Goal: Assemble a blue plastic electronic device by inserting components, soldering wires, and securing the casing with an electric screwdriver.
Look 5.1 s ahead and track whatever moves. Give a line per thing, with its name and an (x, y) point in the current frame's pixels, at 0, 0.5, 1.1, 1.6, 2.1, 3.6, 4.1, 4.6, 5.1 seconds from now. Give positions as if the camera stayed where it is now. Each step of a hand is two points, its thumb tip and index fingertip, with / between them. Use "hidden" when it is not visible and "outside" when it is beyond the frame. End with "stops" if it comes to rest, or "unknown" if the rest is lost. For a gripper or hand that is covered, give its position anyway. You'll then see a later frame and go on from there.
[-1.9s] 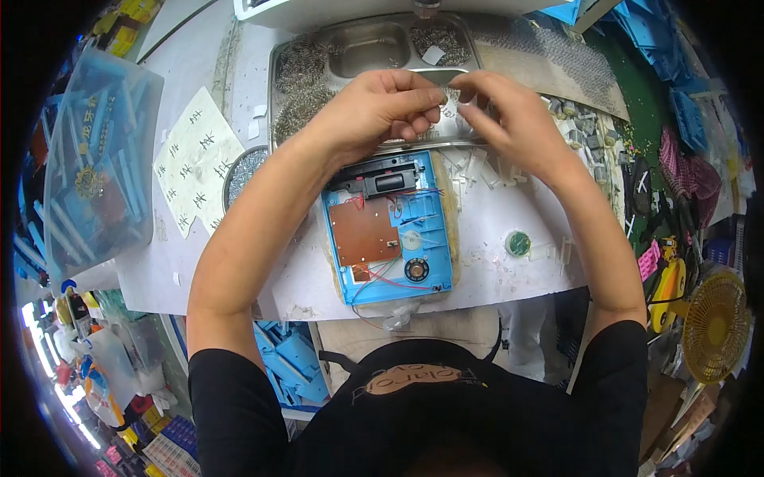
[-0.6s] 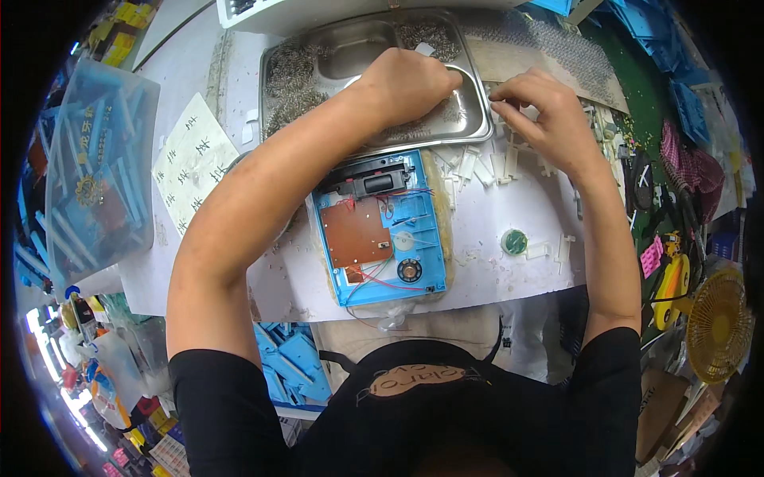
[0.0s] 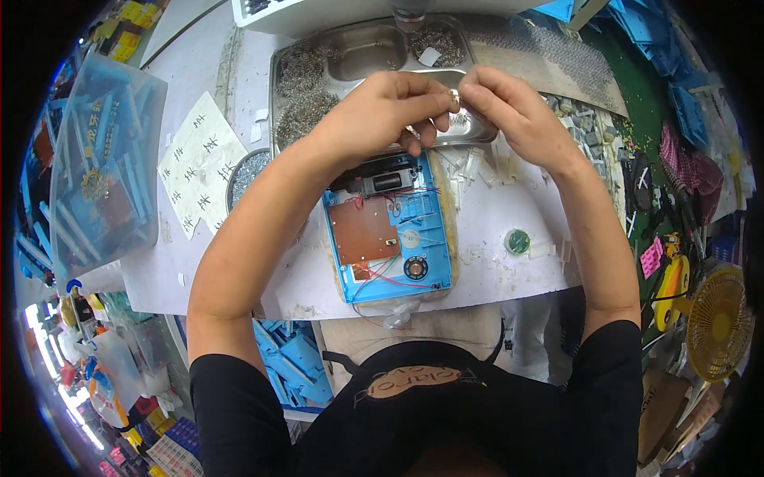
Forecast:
small tangle of metal springs: (455, 99) (442, 96) (437, 115) (434, 108) (430, 90) (450, 114) (419, 137) (412, 117) hidden
left hand: (451, 106)/(454, 117) (452, 111)/(442, 103) (439, 99)/(437, 124) (437, 98)/(421, 124) (424, 80)/(422, 106) (444, 103)/(430, 139) (430, 111)/(416, 155) (417, 125)/(412, 112) (400, 110)/(408, 170)
right hand: (464, 95)/(461, 103) (447, 93)/(449, 106) (466, 119)/(470, 113) (457, 114)/(457, 99) (446, 90)/(449, 85) (447, 96)/(453, 122) (460, 112)/(452, 101) (413, 98)/(430, 132) (430, 126)/(438, 113)

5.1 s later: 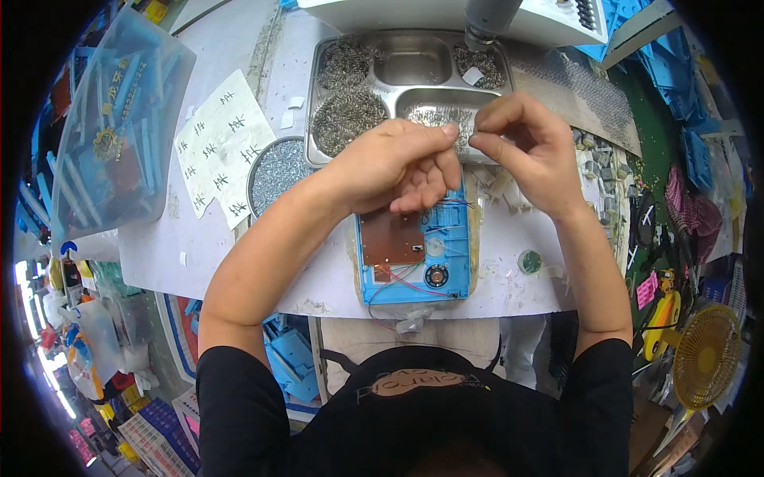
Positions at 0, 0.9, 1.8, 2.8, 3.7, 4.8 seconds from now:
white plastic slider button: (556, 272) (556, 272) (556, 272) (556, 272) hidden (512, 304)
small metal coil spring: hidden hidden hidden (379, 133) (457, 279) hidden
left hand: (449, 122)/(448, 181) (431, 89)/(421, 81) (352, 46)/(340, 33) (385, 140)/(381, 131) (450, 283)/(460, 276) (447, 225)/(446, 214)
right hand: (474, 142)/(483, 132) (525, 146)/(524, 133) (441, 55)/(441, 48) (446, 73)/(454, 60) (550, 279)/(555, 262) (521, 312)/(497, 278)

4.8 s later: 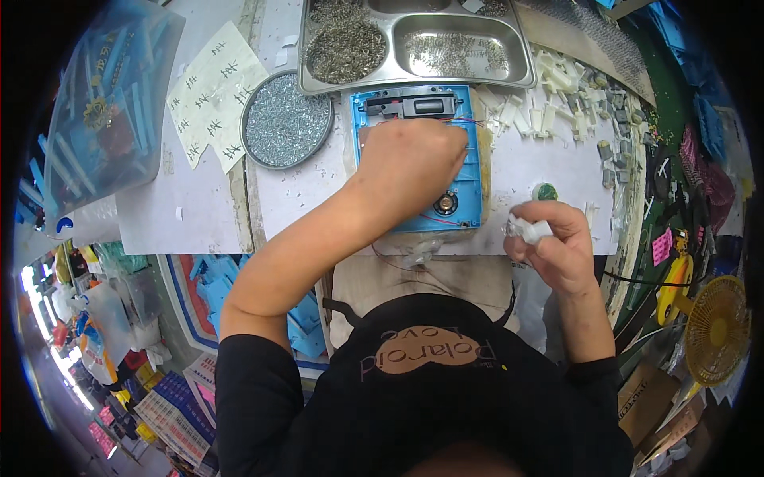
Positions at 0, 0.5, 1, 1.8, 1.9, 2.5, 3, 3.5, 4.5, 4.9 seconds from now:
white plastic slider button: (532, 230) (544, 207) (473, 173) (458, 171) stops
gray plastic button: hidden hidden hidden hidden hidden (575, 115) (584, 150) (590, 183) (545, 197) (521, 211)
left hand: (456, 152)/(455, 141) (449, 177)/(451, 171) (416, 159)/(415, 152) (420, 164)/(421, 158) (414, 166)/(415, 163) (450, 159)/(445, 142) (556, 179)/(595, 168) (581, 43)/(568, 28) (496, 219)/(508, 211) (493, 234)/(489, 193)
right hand: (542, 244)/(513, 206) (541, 230)/(535, 190) (489, 189)/(486, 164) (481, 185)/(477, 162) (558, 144)/(558, 129) (571, 132)/(573, 116) (584, 180)/(576, 160) (590, 204)/(592, 166) (555, 205)/(545, 171) (529, 230)/(508, 184)

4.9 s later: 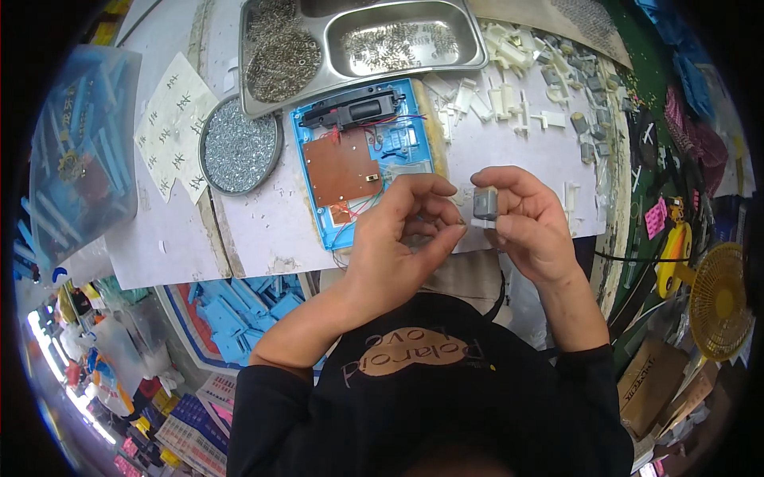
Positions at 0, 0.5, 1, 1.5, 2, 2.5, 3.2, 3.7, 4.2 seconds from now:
gray plastic button: (485, 204) (476, 218) (462, 233) (456, 220) (496, 140) (413, 135) (407, 137) (402, 138) (409, 137)
thin multicolored wires: (372, 135) (372, 135) (372, 135) (372, 135) (357, 142) (343, 148) (340, 155) (359, 124) (401, 126)
left hand: (457, 232)/(447, 189) (449, 233)/(443, 198) (428, 234)/(426, 227) (403, 222)/(395, 209) (375, 167)/(385, 152) (338, 189)/(338, 171) (341, 186)/(336, 172) (356, 141)/(356, 117) (387, 137)/(388, 124)
right hand: (495, 223)/(468, 176) (473, 230)/(472, 176) (461, 248)/(460, 214) (473, 232)/(462, 216) (497, 159)/(496, 129) (425, 143)/(421, 122) (360, 144)/(358, 131) (410, 129)/(411, 118) (417, 139)/(423, 128)

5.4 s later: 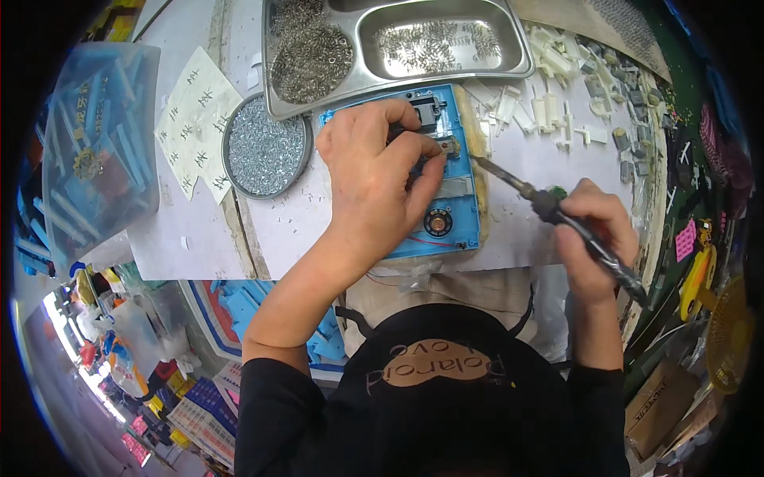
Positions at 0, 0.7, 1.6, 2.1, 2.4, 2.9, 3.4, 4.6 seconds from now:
black soldering iron: (566, 222) (555, 227) (562, 229) (562, 221) (552, 211) (541, 211) (552, 218) (575, 202)
left hand: (429, 164)/(428, 154) (432, 164)/(431, 155) (433, 164)/(430, 154) (428, 161)/(430, 149) (427, 154)/(433, 142) (428, 150)/(434, 146) (427, 148)/(431, 146) (402, 169)/(418, 150)
right hand: (559, 234)/(569, 205) (536, 231)/(551, 209) (548, 236)/(564, 214) (547, 229)/(564, 207) (536, 216)/(551, 194) (525, 216)/(536, 199) (535, 224)/(546, 211) (561, 210)/(579, 187)

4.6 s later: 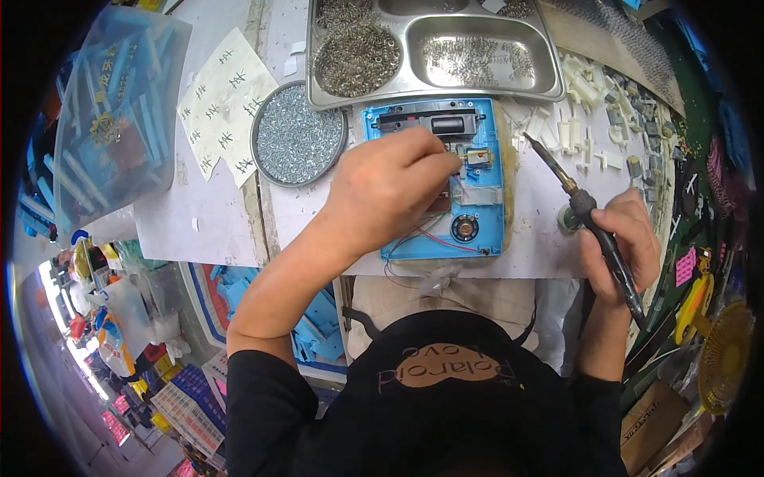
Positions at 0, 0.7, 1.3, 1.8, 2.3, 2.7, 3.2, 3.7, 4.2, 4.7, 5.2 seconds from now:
black soldering iron: (593, 221) (500, 132) (533, 114) (497, 125) (506, 157) (559, 203) (521, 219) (513, 214) (523, 220) (521, 217) (515, 211)
thin multicolored wires: (460, 155) (452, 146) (455, 149) (449, 144) (448, 149) (443, 148) (440, 147) stops
left hand: (438, 173)/(456, 157) (444, 153)/(441, 140) (440, 157)/(439, 151) (438, 155)/(434, 144) (434, 157)/(424, 152) (430, 154)/(420, 153) (429, 155)/(418, 153) (427, 154)/(418, 150) (427, 155)/(417, 151) (423, 152)/(417, 152) (422, 150)/(418, 149)
right hand: (580, 227)/(599, 208) (462, 147)/(461, 80) (483, 130)/(490, 68) (467, 140)/(458, 83) (473, 161)/(469, 112) (538, 208)/(555, 172) (505, 218)/(509, 193) (502, 215)/(499, 193) (511, 224)/(513, 198) (508, 219)/(510, 196) (501, 212)/(502, 188)

